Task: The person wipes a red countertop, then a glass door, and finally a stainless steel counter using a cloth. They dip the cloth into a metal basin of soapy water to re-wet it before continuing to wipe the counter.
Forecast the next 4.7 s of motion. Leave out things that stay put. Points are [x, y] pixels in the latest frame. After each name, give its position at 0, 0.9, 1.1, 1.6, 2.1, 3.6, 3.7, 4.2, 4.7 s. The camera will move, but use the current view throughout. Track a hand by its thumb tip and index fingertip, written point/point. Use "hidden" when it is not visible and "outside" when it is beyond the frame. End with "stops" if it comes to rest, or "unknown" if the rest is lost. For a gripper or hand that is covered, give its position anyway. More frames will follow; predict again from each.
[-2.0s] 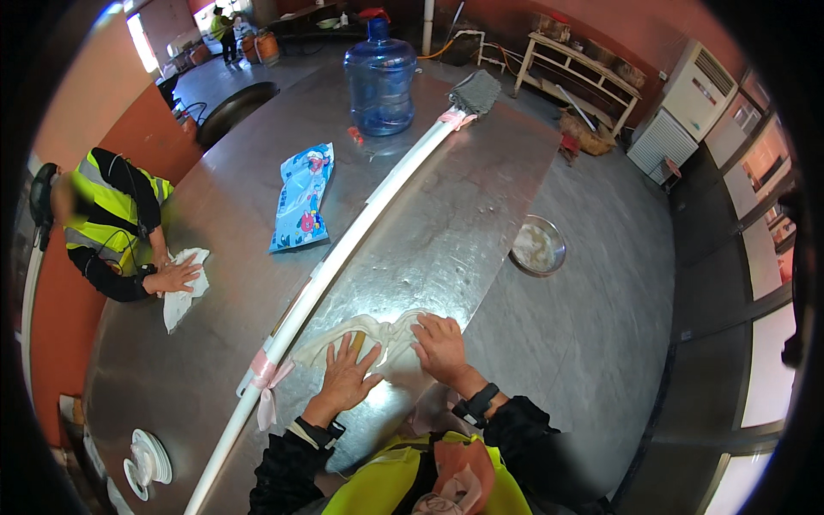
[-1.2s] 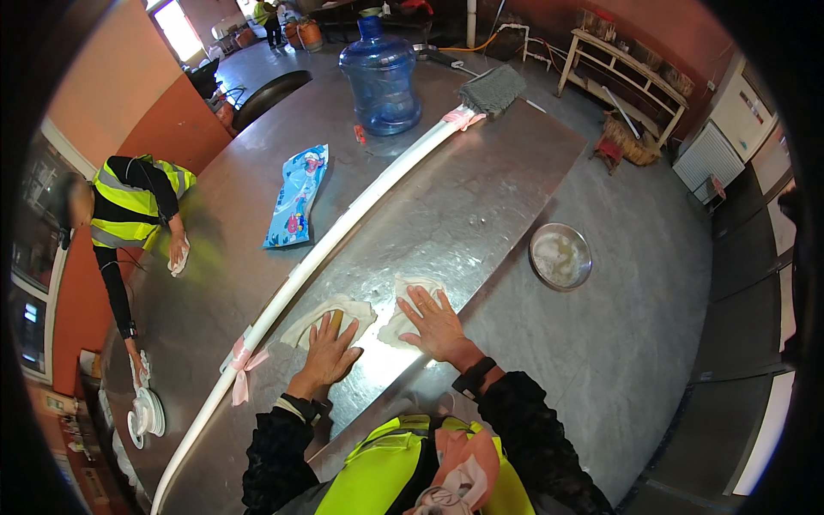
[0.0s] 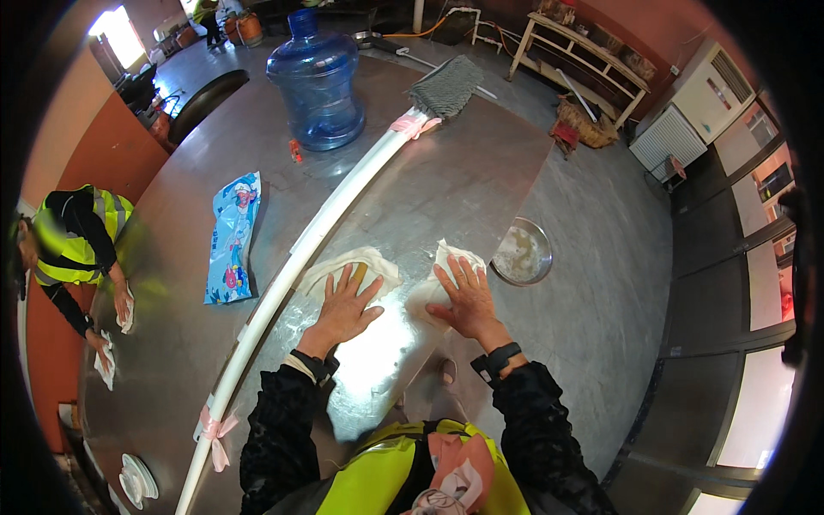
cream wiping cloth: [349, 270] [391, 234] [397, 223] [410, 201] [426, 172] [443, 137] [446, 137] [465, 150] [474, 172]
white wiping cloth: [449, 277] [459, 250] [463, 240] [472, 218] [481, 182] [495, 133] [503, 137] [522, 149] [524, 165]
left hand: [382, 311]/[380, 280] [429, 268]/[422, 242] [436, 257]/[430, 233] [447, 235]/[443, 213] [463, 200]/[456, 183] [477, 158]/[459, 143] [481, 161]/[463, 144] [508, 187]/[495, 167] [513, 222]/[503, 199]
right hand: [431, 309]/[438, 267] [442, 277]/[441, 239] [446, 269]/[445, 232] [457, 248]/[457, 213] [471, 207]/[469, 177] [494, 137]/[489, 121] [503, 142]/[498, 125] [517, 162]/[519, 141] [511, 185]/[517, 160]

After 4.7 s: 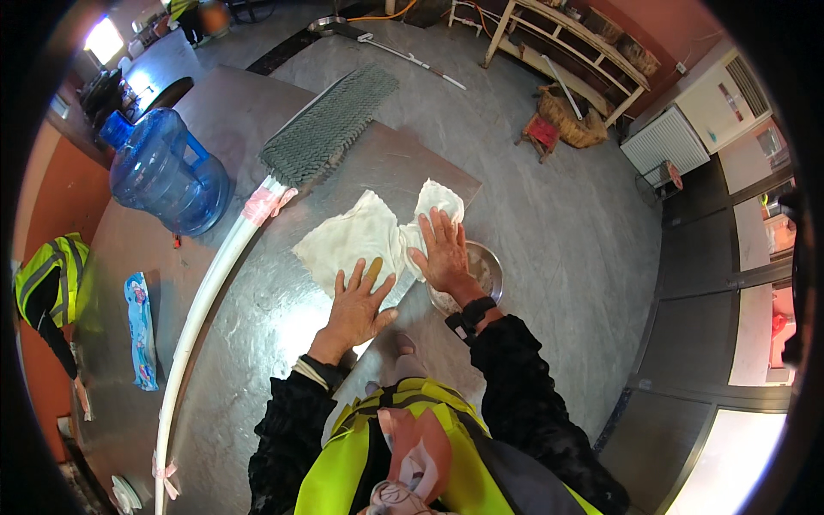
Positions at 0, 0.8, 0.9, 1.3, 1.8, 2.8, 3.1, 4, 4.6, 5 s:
cream wiping cloth: [352, 247] [356, 260] [355, 261] [353, 269] [351, 274] [309, 328] [296, 366] [244, 471] [224, 498] [221, 498]
white wiping cloth: [433, 221] [463, 183] [465, 182] [472, 194] [440, 185] [302, 232] [252, 294] [197, 402] [196, 468] [196, 459]
left hand: [397, 313]/[392, 277] [410, 322]/[400, 282] [410, 322]/[400, 282] [403, 332]/[394, 293] [403, 332]/[392, 297] [364, 360]/[339, 331] [345, 392]/[319, 369] [277, 477]/[249, 469] [247, 500]/[228, 493] [246, 502]/[226, 495]
right hand: [411, 251]/[424, 215] [469, 177]/[470, 186] [470, 178]/[470, 186] [477, 175]/[481, 179] [427, 200]/[421, 176] [305, 249]/[292, 227] [260, 309]/[240, 290] [216, 426]/[195, 409] [192, 461]/[185, 463] [183, 451]/[190, 453]

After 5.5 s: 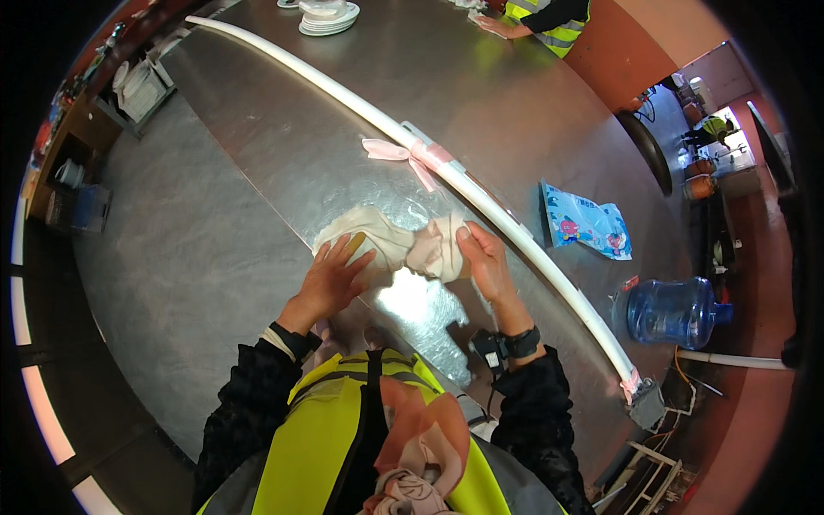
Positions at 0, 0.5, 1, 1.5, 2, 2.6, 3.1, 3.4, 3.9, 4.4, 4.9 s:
cream wiping cloth: [362, 242] [363, 237] [364, 237] [364, 238] [352, 233] [310, 202] [274, 163] [256, 143] [234, 121] [220, 103] [208, 87]
white wiping cloth: [438, 247] [453, 255] [464, 264] [465, 268] [441, 234] [367, 155] [337, 125] [316, 107] [281, 87] [263, 73] [246, 57]
right hand: [460, 230]/[440, 228] [474, 273]/[483, 260] [509, 269]/[512, 261] [460, 316]/[461, 307] [422, 252]/[430, 215] [353, 180]/[361, 148] [321, 143]/[334, 117] [300, 127]/[313, 102] [266, 104]/[278, 82] [248, 89]/[260, 69] [233, 71]/[247, 54]

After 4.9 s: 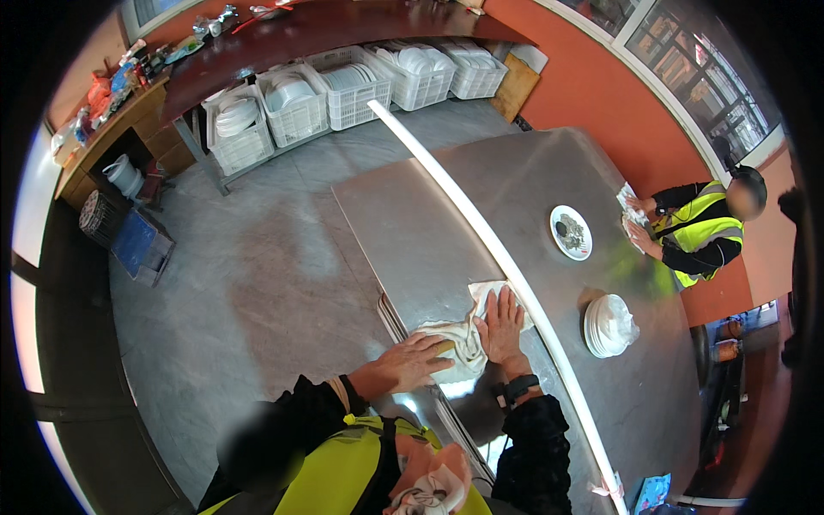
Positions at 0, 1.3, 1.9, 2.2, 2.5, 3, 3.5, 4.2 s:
cream wiping cloth: [449, 349] [375, 228] [352, 200] [348, 202] [369, 216] [414, 272] [458, 313] [466, 327]
white wiping cloth: [497, 308] [409, 197] [403, 185] [397, 191] [417, 240] [434, 315] [472, 374] [453, 393]
left hand: [432, 385]/[454, 364] [364, 259]/[378, 238] [332, 222]/[349, 205] [331, 231]/[343, 213] [348, 247]/[360, 229] [387, 296]/[407, 287] [426, 324]/[452, 326] [441, 344]/[467, 341]
right hand: [475, 320]/[493, 293] [388, 210]/[402, 186] [371, 188]/[387, 171] [364, 207]/[386, 188] [375, 249]/[407, 230] [407, 322]/[418, 316] [453, 383]/[480, 377] [429, 395]/[453, 383]

